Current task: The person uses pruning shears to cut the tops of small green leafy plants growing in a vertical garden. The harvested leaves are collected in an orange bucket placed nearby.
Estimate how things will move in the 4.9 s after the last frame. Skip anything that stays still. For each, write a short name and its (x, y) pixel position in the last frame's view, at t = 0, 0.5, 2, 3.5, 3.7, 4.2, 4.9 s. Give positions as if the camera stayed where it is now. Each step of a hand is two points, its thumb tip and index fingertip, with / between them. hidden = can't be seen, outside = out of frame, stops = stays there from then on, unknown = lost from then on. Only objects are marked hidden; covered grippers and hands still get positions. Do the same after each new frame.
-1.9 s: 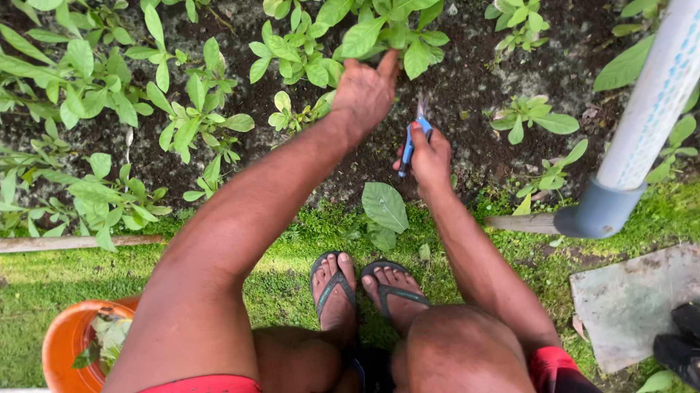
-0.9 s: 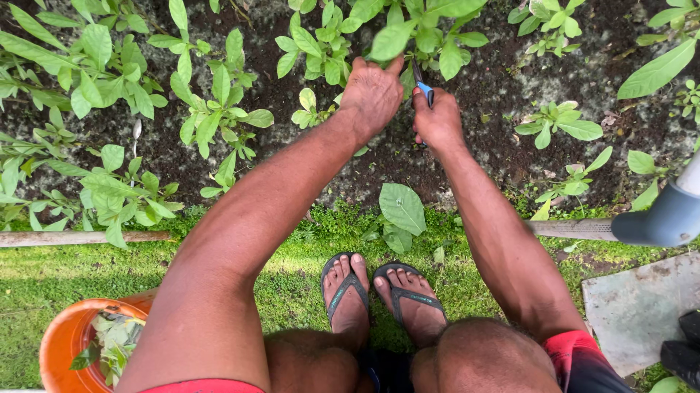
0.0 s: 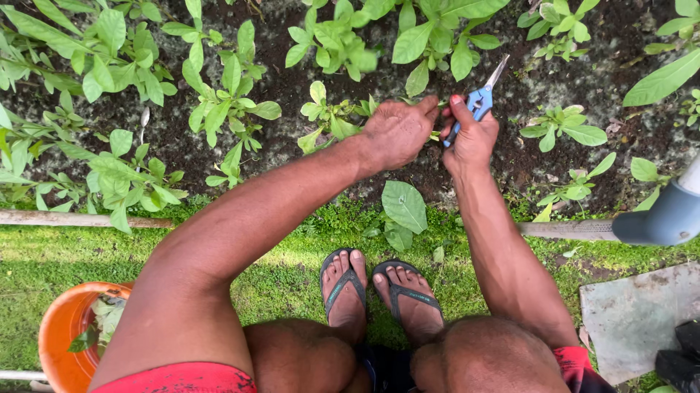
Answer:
blue pruning shears: (478, 102) (464, 111) (420, 75) (491, 121) (477, 119) (426, 94) (423, 85)
bunch of cut green leaves: (432, 134) (430, 120) hidden (431, 109) (373, 93) hidden hidden
left hand: (408, 133)/(430, 104) (415, 126)/(431, 93) (383, 65)/(408, 6) (432, 128)/(419, 113) (423, 95)/(436, 75) (386, 65)/(393, 46) (380, 60)/(384, 49)
right hand: (454, 99)/(459, 100) (438, 119)/(444, 115) (415, 71)/(406, 85) (463, 119)/(468, 113) (453, 119)/(457, 116) (418, 89)/(412, 103) (416, 80)/(408, 96)

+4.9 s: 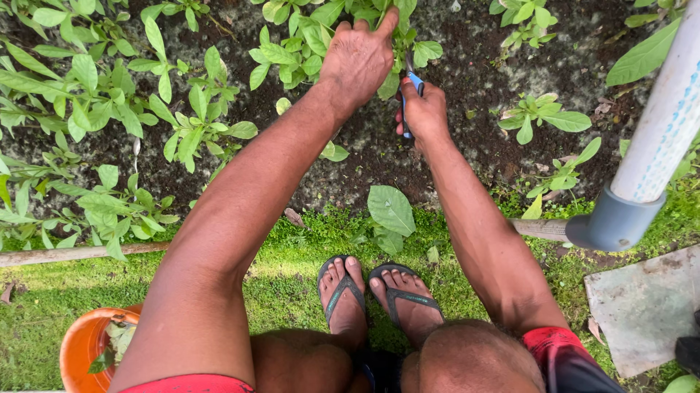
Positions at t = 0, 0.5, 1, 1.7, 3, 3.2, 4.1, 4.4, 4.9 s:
blue pruning shears: (413, 83) (420, 85) (467, 95) (441, 98) (385, 53) (387, 53) (433, 127) (443, 124) (452, 103)
bunch of cut green leaves: hidden hidden (393, 134) (397, 90) (374, 52) (374, 53) (387, 151) (375, 186) (434, 90)
left hand: (368, 61)/(370, 50) (364, 71)/(373, 46) (359, 140)/(399, 114) (382, 93)/(393, 81) (351, 54)/(358, 19) (347, 59)/(359, 20) (396, 148)/(409, 121) (410, 151)/(410, 155) (404, 82)/(413, 56)
right hand: (406, 78)/(399, 96) (410, 82)/(405, 95) (439, 93)/(442, 93) (418, 103)/(418, 101) (381, 49)/(373, 70) (384, 49)/(375, 71) (411, 138)/(414, 137) (415, 138)/(417, 134) (457, 106)/(447, 106)

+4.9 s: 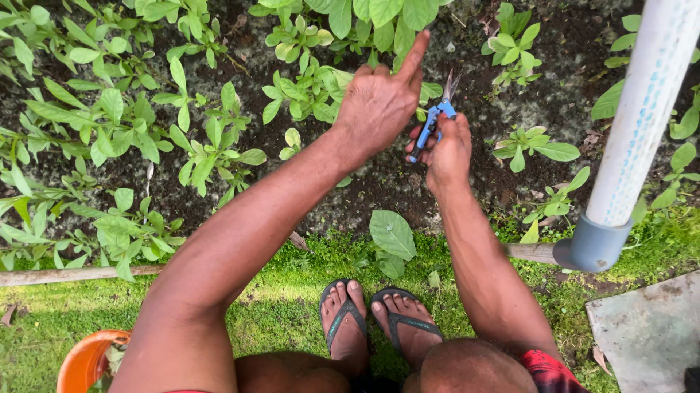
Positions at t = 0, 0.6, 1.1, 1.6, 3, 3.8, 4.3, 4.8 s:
blue pruning shears: (440, 114) (407, 66) (400, 38) (411, 47) (425, 116) (424, 84) (420, 45) (411, 48)
bunch of cut green leaves: (421, 100) (394, 38) (387, 35) (389, 39) (353, 160) (427, 45) (402, 16) (393, 25)
left hand: (394, 93)/(402, 71) (370, 42)/outside (367, 47)/outside (363, 52)/outside (392, 126)/(399, 111) (393, 48)/outside (380, 30)/outside (368, 39)/outside
right hand: (445, 116)/(435, 116) (413, 61)/(401, 71) (401, 33)/(391, 49) (409, 46)/(402, 57) (394, 136)/(401, 129) (430, 79)/(419, 88) (418, 42)/(407, 57) (409, 45)/(399, 61)

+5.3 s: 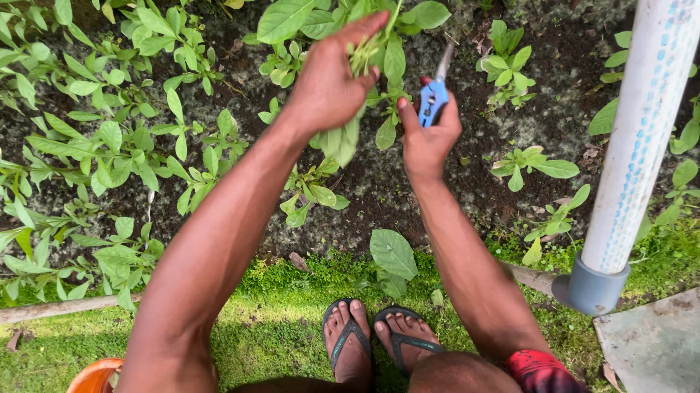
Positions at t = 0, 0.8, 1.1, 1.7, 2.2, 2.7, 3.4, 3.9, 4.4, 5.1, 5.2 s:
blue pruning shears: (433, 97) (388, 123) (397, 118) (382, 89) (363, 61) (363, 56) (471, 122) (476, 133) (435, 120) (431, 84) (423, 81)
bunch of cut green leaves: (350, 98) (333, 175) (331, 176) (366, 47) (342, 61) (336, 73) (345, 177) (329, 189) (326, 158) (382, 90) (385, 87)
left hand: (372, 75)/(386, 14) (355, 139)/(366, 113) (369, 129)/(369, 118) (336, 58)/(356, 10) (317, 81)/(324, 22) (311, 85)/(321, 35) (396, 170)/(402, 147) (383, 171)/(390, 147) (359, 139)/(362, 124) (369, 106)/(377, 75) (357, 95)/(378, 56)
right hand: (401, 99)/(420, 83) (364, 147)/(366, 137) (370, 137)/(373, 127) (384, 86)/(372, 97) (360, 56)/(356, 77) (359, 57)/(356, 80) (440, 140)/(436, 116) (421, 144)/(453, 111) (403, 126)/(408, 124) (414, 85)/(409, 93) (416, 80)/(407, 90)

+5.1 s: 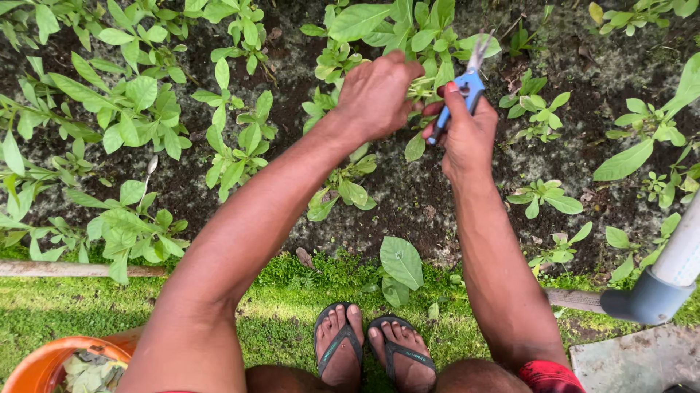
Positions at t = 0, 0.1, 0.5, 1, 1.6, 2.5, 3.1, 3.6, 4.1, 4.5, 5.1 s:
blue pruning shears: (466, 88) (457, 86) (438, 89) (417, 98) (396, 82) (458, 100) (502, 172) (580, 190) (688, 205) (623, 170) (585, 114)
bunch of cut green leaves: (418, 87) (420, 86) (413, 54) (372, 67) (355, 75) (351, 117) (393, 181) (495, 226) (554, 197) (495, 163) (430, 165)
left hand: (403, 101)/(415, 73) (392, 89)/(419, 56) (383, 64)/outside (344, 79)/(371, 6) (329, 85)/(355, 16) (362, 118)/(374, 46) (416, 178)/(427, 146) (539, 257)/(552, 209) (553, 203)/(565, 195) (501, 168)/(507, 164) (448, 172)/(461, 162)
right hand: (450, 87)/(443, 95) (451, 83)/(440, 92) (437, 87)/(426, 101) (416, 94)/(407, 105) (392, 77)/(389, 94) (423, 107)/(440, 87) (468, 169)/(473, 173) (547, 207)/(552, 198) (663, 191)/(647, 193) (579, 166)/(596, 160) (545, 107)/(564, 109)

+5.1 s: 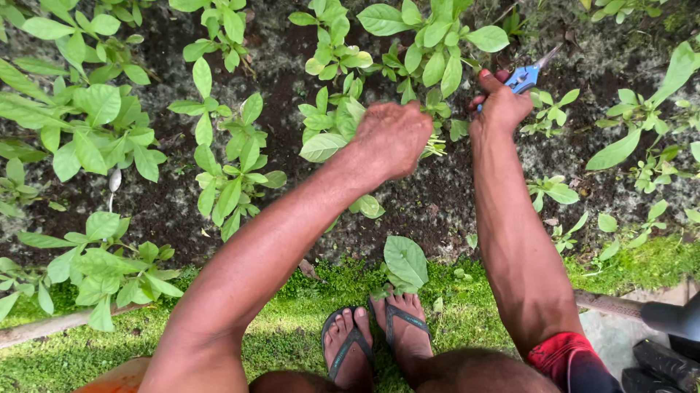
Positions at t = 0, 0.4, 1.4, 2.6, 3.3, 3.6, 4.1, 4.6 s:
blue pruning shears: (522, 80) (516, 89) (477, 88) (512, 91) (490, 101) (462, 88) (456, 67) (449, 82)
bunch of cut green leaves: (377, 140) (399, 101) (403, 86) (418, 127) (416, 142) (360, 52) (363, 17) (354, 14)
left hand: (397, 147)/(409, 135) (428, 115)/(448, 100) (397, 94)/(434, 73) (424, 138)/(476, 120) (454, 149)/(469, 89) (383, 50)/(404, 36) (397, 9)/(407, 4) (360, 5)/(382, 4)
right hand: (485, 72)/(503, 74) (481, 86)/(498, 84) (447, 90)/(455, 93) (485, 96)/(484, 96) (458, 116)/(462, 112) (455, 85)/(447, 99) (454, 63)/(444, 80) (447, 81)/(438, 97)

